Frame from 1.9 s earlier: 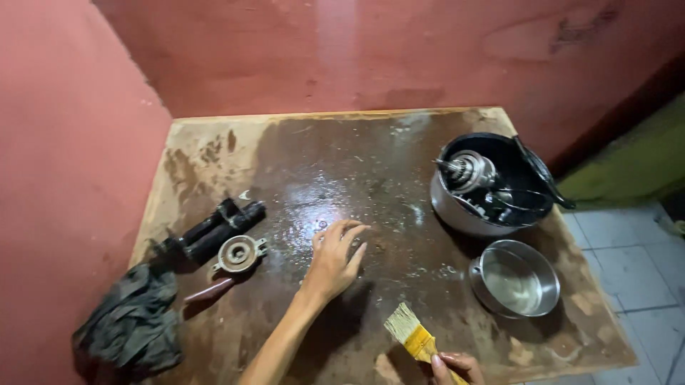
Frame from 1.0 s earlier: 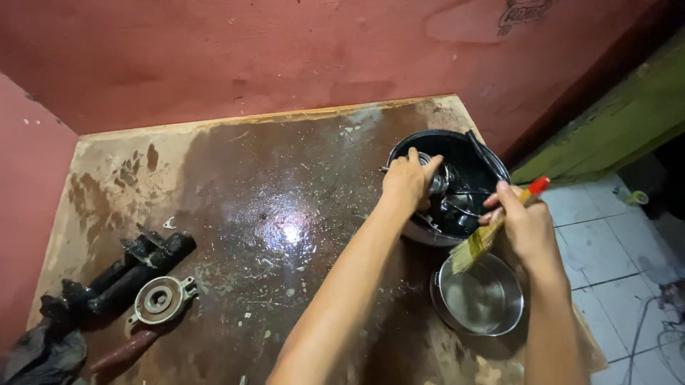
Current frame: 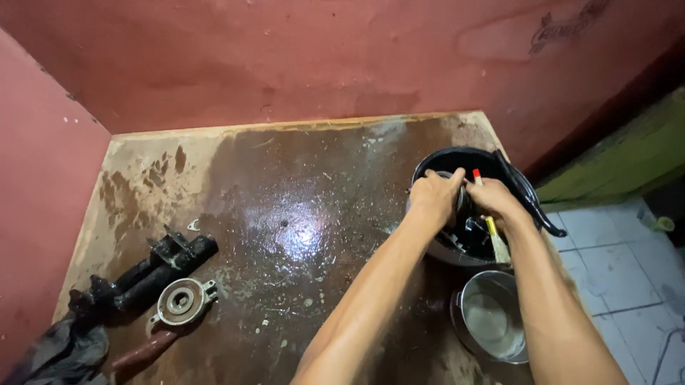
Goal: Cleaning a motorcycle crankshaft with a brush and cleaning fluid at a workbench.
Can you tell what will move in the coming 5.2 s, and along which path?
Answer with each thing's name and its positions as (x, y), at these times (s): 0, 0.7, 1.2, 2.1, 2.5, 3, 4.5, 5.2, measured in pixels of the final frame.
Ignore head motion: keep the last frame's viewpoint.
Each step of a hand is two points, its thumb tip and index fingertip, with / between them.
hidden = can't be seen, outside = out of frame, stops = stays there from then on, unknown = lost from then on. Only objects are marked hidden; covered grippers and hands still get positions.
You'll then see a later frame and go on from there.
yellow paintbrush with red tip: (490, 222) (491, 225) (503, 219) (398, 204) (340, 251) (340, 254) (353, 247) (359, 290)
metal motorcycle crankshaft: (456, 198) (463, 199) (472, 198) (358, 195) (299, 241) (298, 242) (299, 255) (294, 268)
left hand: (447, 202)/(457, 174) (452, 219)/(463, 176) (465, 232)/(464, 174) (360, 227)/(344, 167) (308, 272)/(296, 217) (305, 273)/(293, 216) (311, 281)/(291, 232) (304, 270)/(283, 240)
right hand: (464, 182)/(464, 196) (474, 192)/(474, 203) (472, 178)/(494, 191) (356, 167)/(383, 167) (303, 218)/(328, 219) (303, 217)/(326, 223) (375, 228)/(361, 242) (368, 299)/(368, 293)

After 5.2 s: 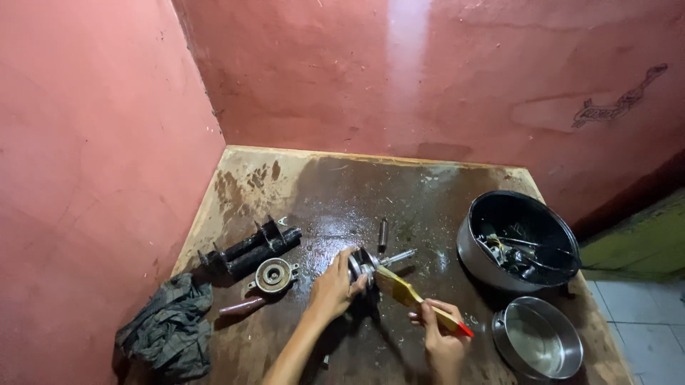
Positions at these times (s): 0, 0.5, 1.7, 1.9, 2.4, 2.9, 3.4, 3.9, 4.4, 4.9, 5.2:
yellow paintbrush with red tip: (415, 297) (404, 294) (395, 297) (398, 286) (390, 292) (516, 318) (550, 340) (551, 329) (406, 285) (368, 307) (377, 308)
left hand: (367, 275)/(351, 248) (359, 264)/(346, 244) (368, 296)/(341, 252) (371, 302)/(341, 259) (369, 297)/(343, 262) (365, 294)/(339, 259) (366, 298)/(342, 262) (369, 295)/(339, 262) (371, 292)/(342, 259) (365, 297)/(342, 259) (360, 300)/(340, 260)
right hand: (424, 305)/(423, 301) (417, 304)/(413, 304) (407, 303)/(406, 298) (401, 300)/(398, 292) (395, 300)/(392, 293) (523, 321)/(521, 324) (549, 333)/(550, 342) (567, 328)/(561, 331) (412, 293)/(410, 289) (375, 310)/(375, 305) (387, 308)/(387, 304)

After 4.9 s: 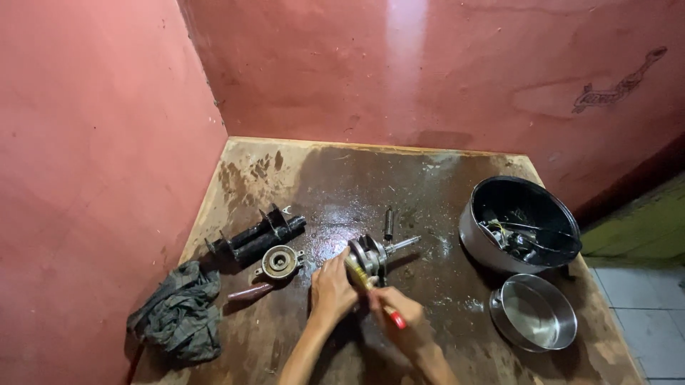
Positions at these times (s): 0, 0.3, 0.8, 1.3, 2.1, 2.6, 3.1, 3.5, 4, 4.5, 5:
yellow paintbrush with red tip: (371, 289) (380, 290) (399, 275) (384, 272) (383, 282) (404, 284) (403, 286) (396, 288) (410, 290) (395, 280) (395, 267)
metal motorcycle crankshaft: (367, 258) (367, 260) (360, 258) (363, 260) (366, 262) (366, 271) stops
left hand: (367, 281)/(344, 245) (362, 284)/(343, 246) (372, 281)/(341, 248) (366, 283)/(341, 247) (376, 286)/(343, 249) (376, 294)/(352, 256) (374, 296)/(350, 263) (371, 294)/(353, 240) (367, 298)/(354, 243) stops
right hand: (378, 292)/(378, 287) (390, 290)/(390, 285) (403, 286)/(403, 283) (386, 284)/(388, 285) (391, 287)/(390, 285) (403, 294)/(402, 295) (402, 298)/(401, 301) (402, 295)/(401, 295) (415, 301)/(412, 305) (401, 269)/(400, 273) (404, 255)/(400, 266)

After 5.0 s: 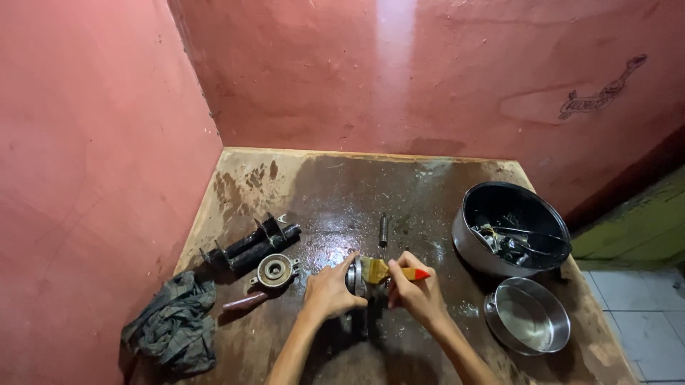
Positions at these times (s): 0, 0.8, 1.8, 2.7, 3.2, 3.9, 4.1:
yellow paintbrush with red tip: (391, 273) (383, 265) (416, 285) (426, 284) (401, 293) (434, 287) (398, 298)
right hand: (399, 260)/(396, 272) (387, 269)/(396, 278) (423, 274)/(418, 288) (425, 281)/(418, 293) (417, 295)/(410, 301) (427, 290)/(419, 297) (410, 298)/(403, 304)

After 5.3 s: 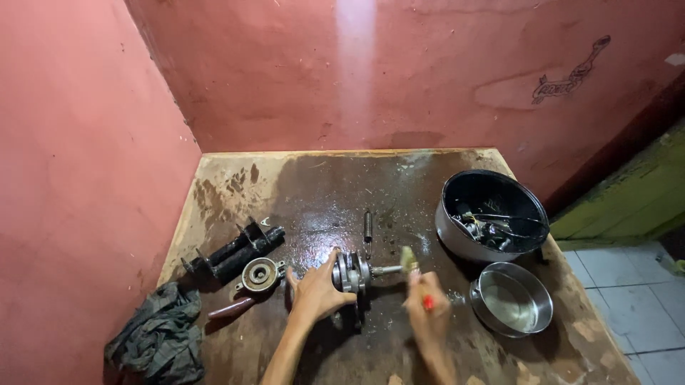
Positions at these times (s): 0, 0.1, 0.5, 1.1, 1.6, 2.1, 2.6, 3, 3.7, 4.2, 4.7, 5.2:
yellow paintbrush with red tip: (415, 275) (386, 292) (392, 284) (384, 290) (409, 274) (402, 289) (386, 288) (390, 289) (410, 276) (381, 295) (376, 296) (375, 308)
right hand: (410, 282)/(404, 290) (398, 288)/(392, 298) (402, 282)/(397, 290) (394, 290)/(389, 297) (399, 281)/(395, 291) (404, 284)/(398, 292) (395, 289)/(389, 297) (398, 287)/(393, 294) (402, 281)/(396, 289) (391, 293)/(385, 300) (379, 307)/(377, 313) (378, 319)/(378, 326)

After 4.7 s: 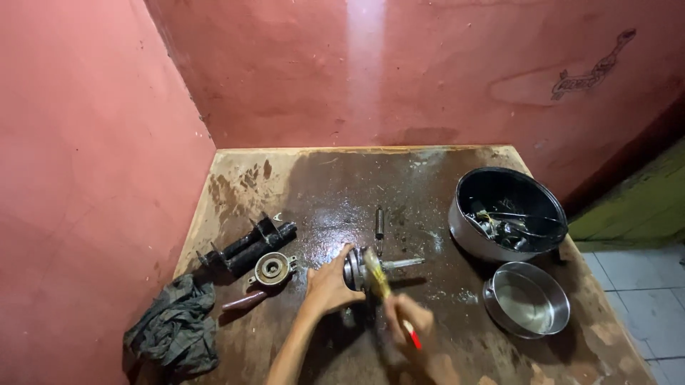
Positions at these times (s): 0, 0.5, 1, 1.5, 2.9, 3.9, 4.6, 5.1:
yellow paintbrush with red tip: (386, 293) (385, 305) (387, 317) (395, 300) (389, 293) (385, 247) (373, 265) (390, 277)
right hand: (389, 304)/(388, 310) (388, 316)/(389, 323) (393, 335)/(397, 335) (397, 324)/(395, 320) (393, 284)/(392, 298) (384, 245)/(384, 259) (377, 258)/(381, 269) (389, 275)/(389, 282)

